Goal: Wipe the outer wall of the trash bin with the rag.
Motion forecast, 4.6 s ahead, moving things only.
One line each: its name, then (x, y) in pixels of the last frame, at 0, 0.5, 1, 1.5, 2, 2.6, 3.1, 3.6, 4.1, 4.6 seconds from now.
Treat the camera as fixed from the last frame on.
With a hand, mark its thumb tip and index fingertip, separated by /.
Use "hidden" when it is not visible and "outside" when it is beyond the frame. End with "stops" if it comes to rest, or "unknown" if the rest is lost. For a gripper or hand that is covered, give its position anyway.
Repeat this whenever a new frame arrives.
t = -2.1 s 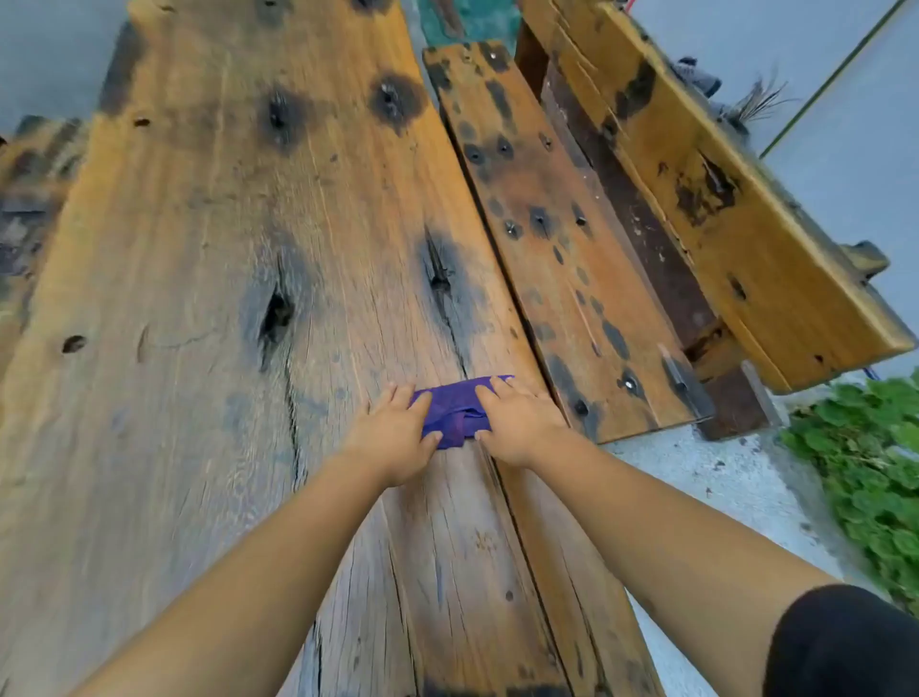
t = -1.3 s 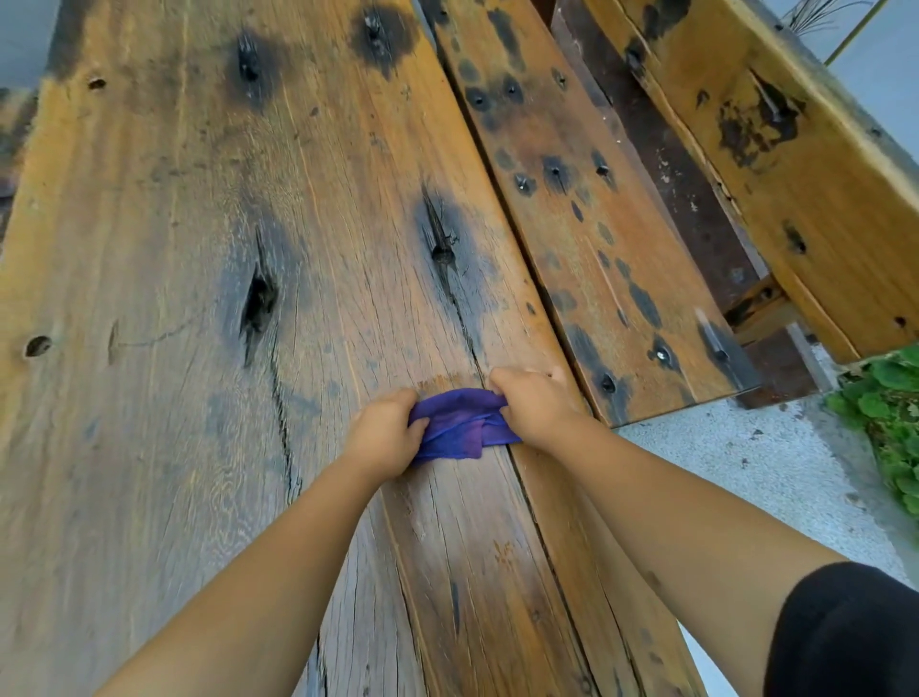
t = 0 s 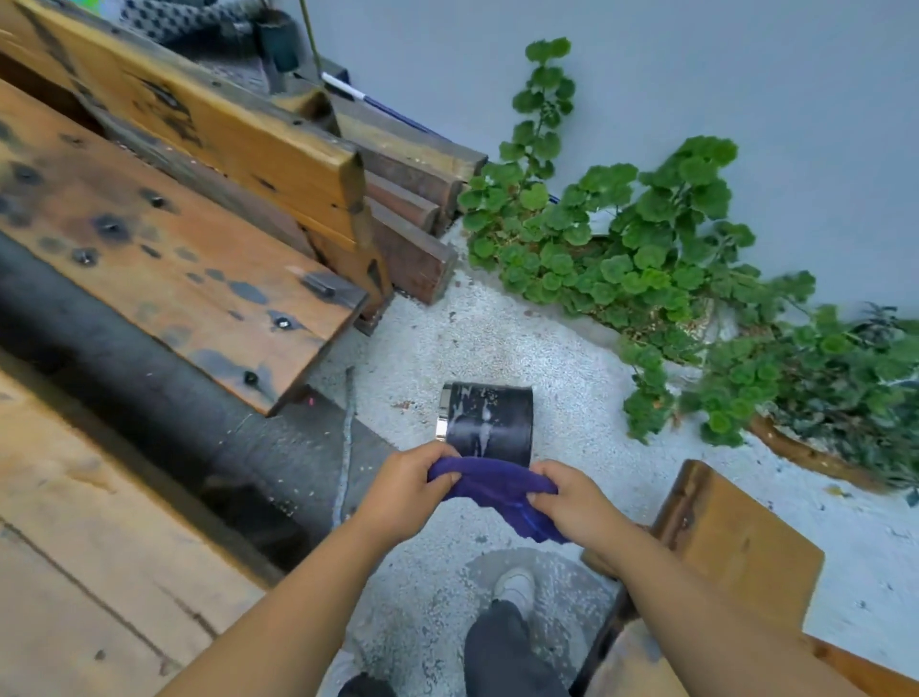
purple rag: (498, 489) (512, 459) (496, 427) (519, 393) (553, 369) (517, 357) (493, 340) (498, 357) (511, 363) (495, 360)
black trash bin with chrome rim: (487, 423) (487, 423) (487, 423) (488, 415) (498, 375) (483, 361) stops
left hand: (452, 473)/(462, 470) (498, 457)/(509, 453) (446, 418)/(434, 402) (452, 398)/(457, 401) (498, 353)/(493, 361) (486, 353)/(498, 338) (485, 338)/(491, 324) (478, 333)/(487, 316) (483, 343)/(492, 326) (483, 341)/(492, 325)
right hand: (532, 500)/(523, 496) (518, 468)/(517, 464) (501, 425)/(494, 418) (523, 389)/(522, 380) (560, 363)/(562, 358) (520, 353)/(526, 344) (480, 360)/(487, 338) (492, 376)/(494, 356) (524, 352)/(518, 350) (503, 349)/(511, 340)

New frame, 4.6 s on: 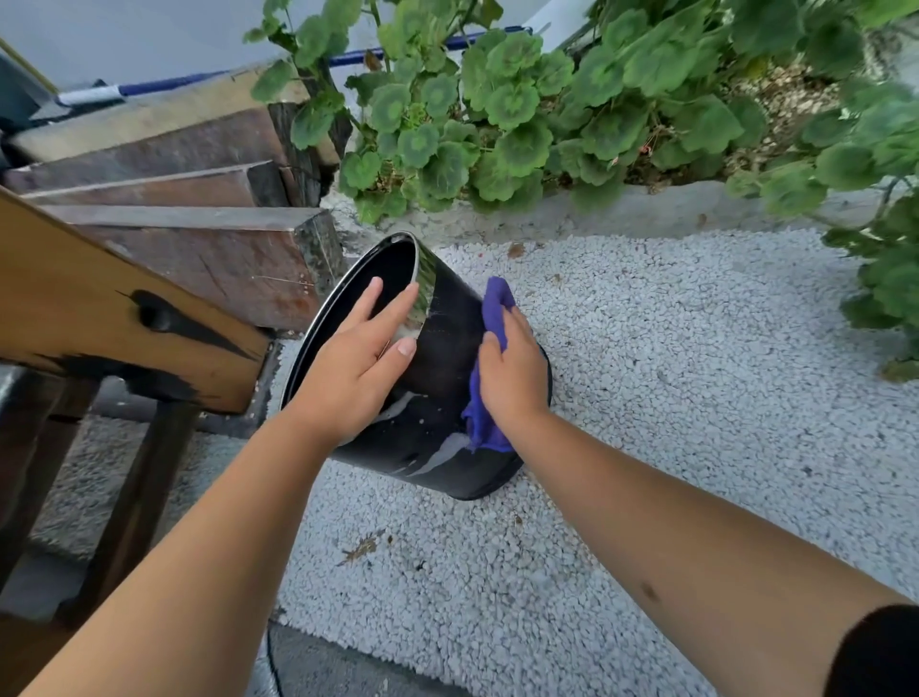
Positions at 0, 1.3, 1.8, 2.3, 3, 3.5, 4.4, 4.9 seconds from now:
purple rag: (488, 366) (478, 391) (513, 350) (518, 427) (504, 309) (559, 408) (539, 382) (584, 342)
black trash bin with chrome rim: (421, 371) (419, 374) (426, 374) (427, 377) (435, 376) (433, 377) (453, 367) (477, 367)
left hand: (411, 334)/(415, 280) (394, 323)/(408, 277) (411, 327)/(424, 281) (410, 326)/(422, 282) (413, 324)/(426, 279) (423, 327)/(436, 281) (467, 426)/(483, 365) (541, 373)/(528, 398)
right hand: (492, 332)/(502, 304) (483, 416)/(474, 396) (513, 333)/(535, 283) (532, 379)/(551, 355) (500, 328)/(505, 299) (552, 360)/(554, 354) (548, 347)/(553, 328) (602, 300)/(583, 283)

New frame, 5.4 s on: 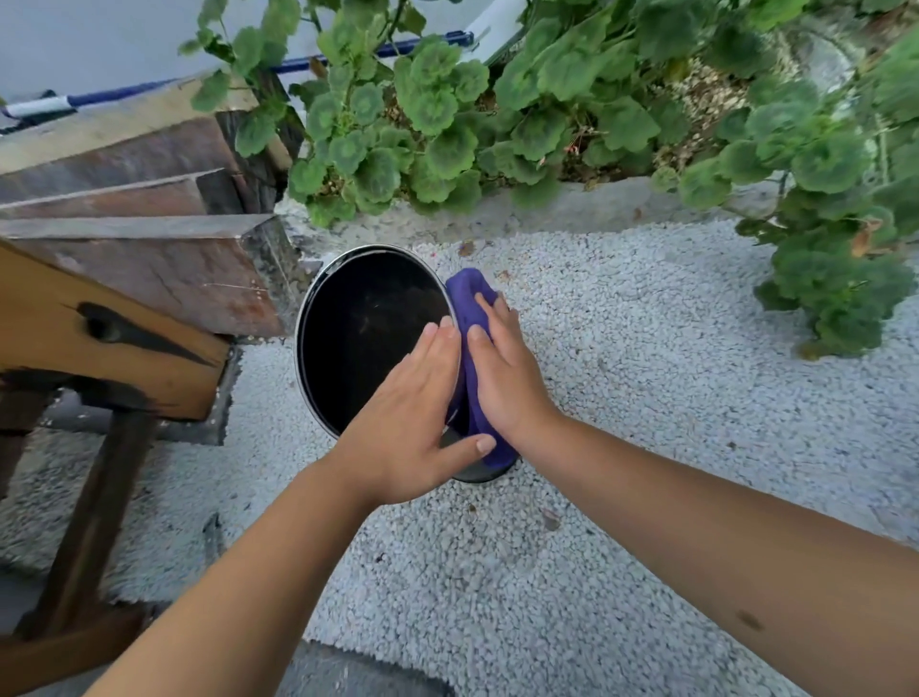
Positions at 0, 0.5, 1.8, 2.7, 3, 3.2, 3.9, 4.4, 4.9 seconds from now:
purple rag: (472, 352) (512, 391) (538, 402) (539, 425) (552, 367) (538, 353) (580, 322) (428, 330) (499, 393)
black trash bin with chrome rim: (395, 356) (407, 355) (399, 367) (398, 368) (400, 389) (414, 387) (427, 380) (396, 396) (379, 396)
left hand: (495, 437)/(455, 326) (479, 416)/(452, 328) (446, 444)/(439, 361) (469, 393)/(431, 410) (414, 293)/(382, 349) (416, 366)/(402, 300) (499, 357)/(468, 383) (390, 346)/(397, 350) (325, 354)/(325, 287)
right hand: (474, 324)/(477, 293) (512, 377)/(515, 354) (553, 361)/(544, 356) (551, 392)/(539, 390) (567, 339)/(555, 331) (547, 321)/(537, 300) (599, 284)/(580, 280) (415, 352)/(411, 295) (475, 356)/(463, 330)

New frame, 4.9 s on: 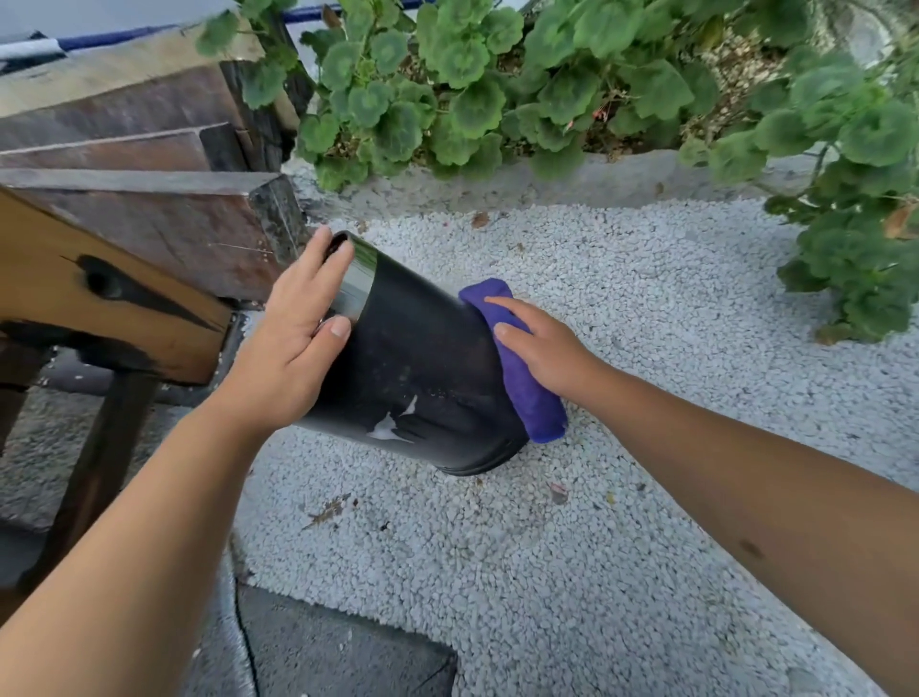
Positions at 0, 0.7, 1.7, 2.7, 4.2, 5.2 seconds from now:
purple rag: (517, 365) (562, 308) (386, 305) (439, 279) (541, 304) (444, 367)
black trash bin with chrome rim: (402, 359) (391, 367) (387, 374) (392, 358) (472, 424) (458, 437)
left hand: (349, 312)/(351, 242) (334, 325)/(328, 291) (349, 254)/(357, 233) (375, 272)/(381, 235) (378, 352)/(361, 304) (365, 359)/(346, 314)
right hand: (495, 326)/(483, 300) (577, 248)/(574, 259) (383, 355)/(378, 303) (429, 268)/(437, 212) (538, 285)/(545, 294) (433, 359)/(431, 321)

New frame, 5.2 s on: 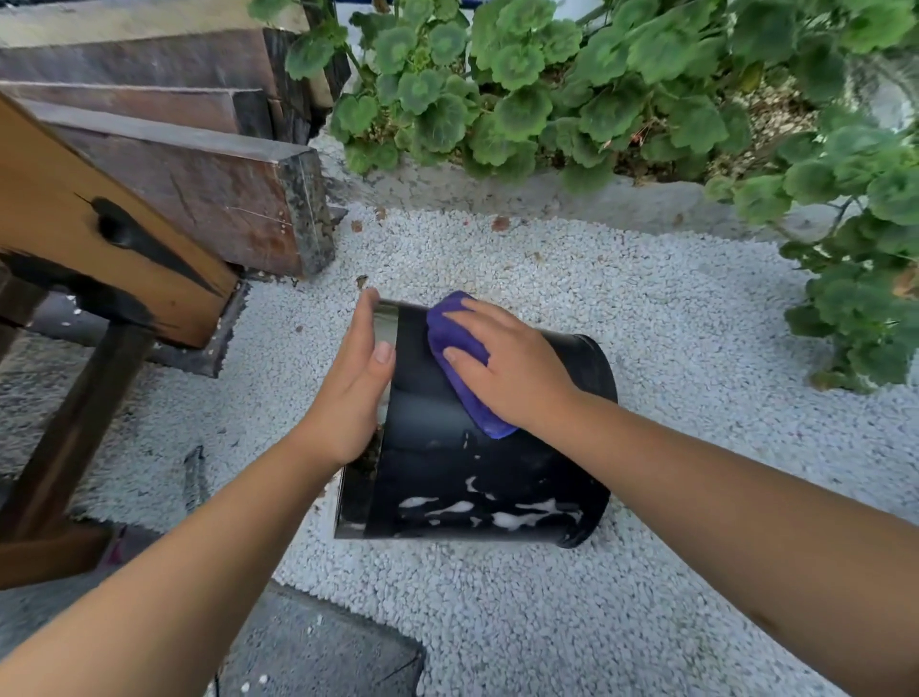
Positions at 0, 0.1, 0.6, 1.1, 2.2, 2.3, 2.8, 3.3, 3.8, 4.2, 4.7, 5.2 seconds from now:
purple rag: (459, 359) (494, 363) (629, 358) (449, 340) (494, 343) (488, 345) (619, 405) (649, 383) (587, 382) (473, 325) (533, 424) (597, 395)
black trash bin with chrome rim: (471, 428) (469, 425) (492, 423) (486, 427) (502, 436) (503, 439) (495, 432) (509, 416) (477, 467) (499, 471) (494, 466) (506, 467)
left hand: (396, 337)/(371, 293) (394, 334)/(371, 290) (435, 317)/(409, 274) (415, 310)/(401, 278) (496, 420)/(447, 308) (512, 421)/(458, 310) (513, 429)/(488, 329) (475, 449)/(463, 366) (410, 380)/(412, 327) (487, 394)/(466, 311) (435, 367)/(417, 324) (448, 365)/(428, 317)
right hand: (450, 350)/(451, 312) (484, 345)/(484, 314) (628, 342)/(620, 309) (442, 386)/(448, 340) (474, 359)/(494, 281) (463, 369)/(478, 312) (605, 440)/(617, 392) (634, 372)/(655, 358) (570, 353)/(585, 351) (458, 309)/(457, 285) (525, 450)/(527, 400) (589, 390)/(589, 367)

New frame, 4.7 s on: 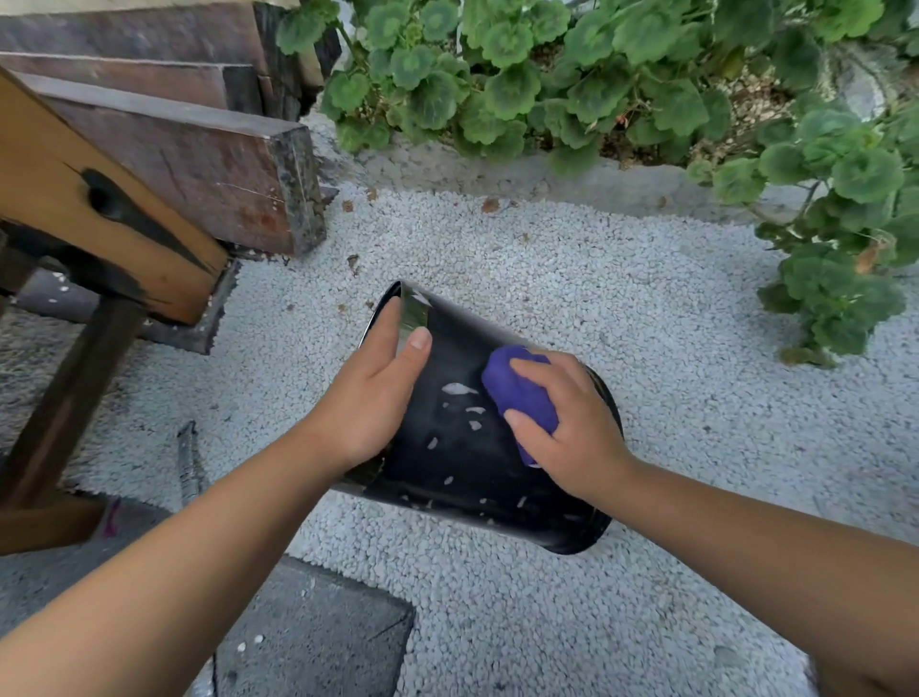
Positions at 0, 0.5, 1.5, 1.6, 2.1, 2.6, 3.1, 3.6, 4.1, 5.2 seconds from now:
purple rag: (517, 388) (578, 362) (611, 366) (654, 398) (433, 377) (572, 450) (620, 454) (635, 458) (639, 333) (560, 342)
black trash bin with chrome rim: (480, 424) (491, 422) (472, 416) (465, 413) (473, 417) (457, 405) (452, 402) (468, 410) (485, 379) (469, 367)
left hand: (425, 328)/(408, 291) (437, 324)/(418, 284) (403, 300)/(405, 272) (399, 294)/(400, 269) (414, 280)/(416, 274) (398, 282)/(399, 264) (379, 280)/(387, 266) (385, 397)/(367, 293) (361, 271)/(374, 273) (335, 260)/(369, 266)
right hand: (510, 411)/(512, 366) (571, 357)/(571, 337) (603, 381)/(607, 357) (641, 375)/(647, 377) (403, 416)/(412, 353) (569, 490)/(554, 443) (605, 426)/(611, 397) (603, 414)/(594, 422) (634, 300)/(639, 318) (549, 369)/(548, 329)

